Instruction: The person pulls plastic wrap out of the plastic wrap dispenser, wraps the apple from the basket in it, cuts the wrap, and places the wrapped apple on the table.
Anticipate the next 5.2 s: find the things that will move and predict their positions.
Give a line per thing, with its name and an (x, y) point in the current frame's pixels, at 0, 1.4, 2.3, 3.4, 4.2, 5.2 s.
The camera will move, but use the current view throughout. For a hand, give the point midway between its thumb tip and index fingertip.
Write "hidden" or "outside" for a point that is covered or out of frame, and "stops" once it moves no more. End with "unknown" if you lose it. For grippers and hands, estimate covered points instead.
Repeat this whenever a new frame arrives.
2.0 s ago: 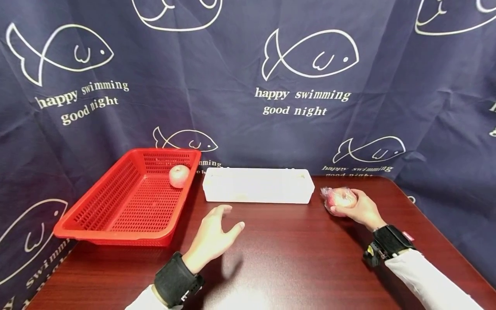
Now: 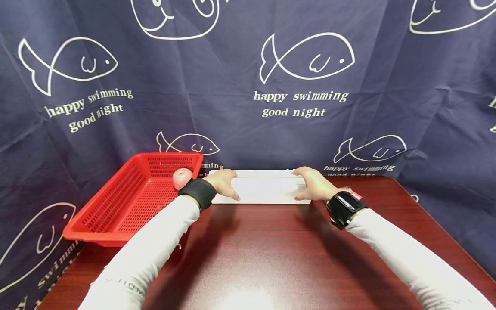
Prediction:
clear plastic wrap sheet: hidden (262, 172) (260, 170) (259, 167) (259, 164) (259, 159)
left hand: (242, 188) (233, 176) (226, 172) (221, 166) (220, 160) (217, 152)
right hand: (300, 185) (298, 177) (301, 171) (303, 164) (304, 159) (307, 152)

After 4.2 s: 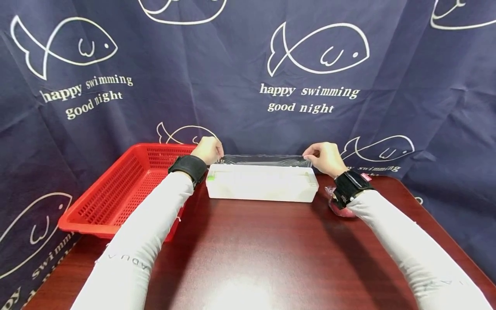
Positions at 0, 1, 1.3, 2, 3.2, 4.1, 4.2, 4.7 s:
clear plastic wrap sheet: (263, 160) (263, 156) (263, 155) (264, 151) (263, 145) (265, 140) stops
left hand: (223, 155) (220, 147) (218, 145) (217, 139) (216, 125) (216, 114) (215, 113) (214, 107)
right hand: (310, 157) (314, 149) (314, 148) (316, 140) (322, 126) (326, 116) (327, 115) (328, 109)

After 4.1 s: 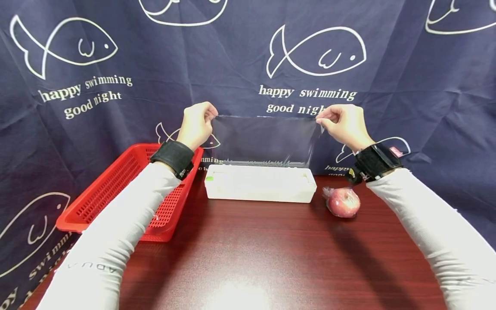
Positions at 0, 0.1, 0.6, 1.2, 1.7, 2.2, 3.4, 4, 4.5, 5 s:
clear plastic wrap sheet: (264, 140) (265, 140) (264, 137) (264, 134) (262, 132) (263, 128) (263, 122) (264, 119) (264, 119) (264, 124)
left hand: (216, 115) (215, 113) (214, 108) (212, 101) (212, 95) (210, 89) (206, 76) (203, 70) (203, 71) (199, 81)
right hand: (324, 117) (324, 116) (326, 111) (329, 104) (329, 98) (333, 92) (338, 77) (340, 70) (345, 73) (350, 85)

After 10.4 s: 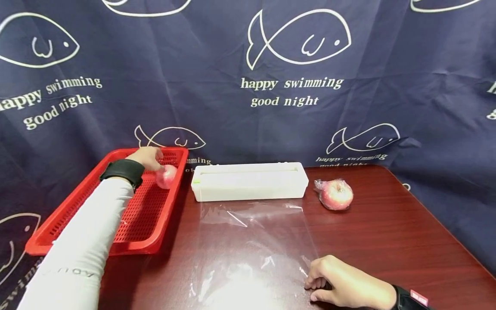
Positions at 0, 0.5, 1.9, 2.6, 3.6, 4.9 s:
pinkish-red apple: (167, 177) (170, 177) (172, 150) (231, 202) (258, 257) (258, 261)
clear plastic wrap sheet: (252, 250) (252, 250) (252, 250) (252, 250) (252, 250) (249, 235)
left hand: (166, 164) (176, 176) (177, 150) (238, 202) (265, 261) (266, 267)
right hand: (313, 297) (314, 298) (315, 297) (313, 299) (310, 296) (288, 288)

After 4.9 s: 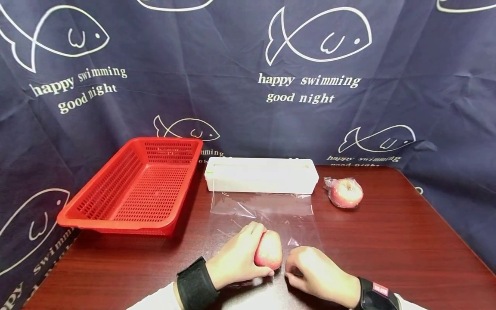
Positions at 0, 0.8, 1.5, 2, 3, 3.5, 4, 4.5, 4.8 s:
pinkish-red apple: (268, 250) (270, 250) (266, 241) (264, 236) (262, 230) (262, 229) (263, 222) (263, 219) (265, 218)
clear plastic wrap sheet: (265, 220) (263, 217) (264, 214) (266, 213) (261, 211) (262, 210) (244, 223) stops
left hand: (274, 256) (273, 252) (272, 243) (269, 238) (262, 226) (262, 219) (260, 206) (261, 204) (266, 200)
right hand: (295, 277) (296, 268) (295, 250) (277, 256) (269, 233) (268, 232) (268, 224) (267, 220) (268, 218)

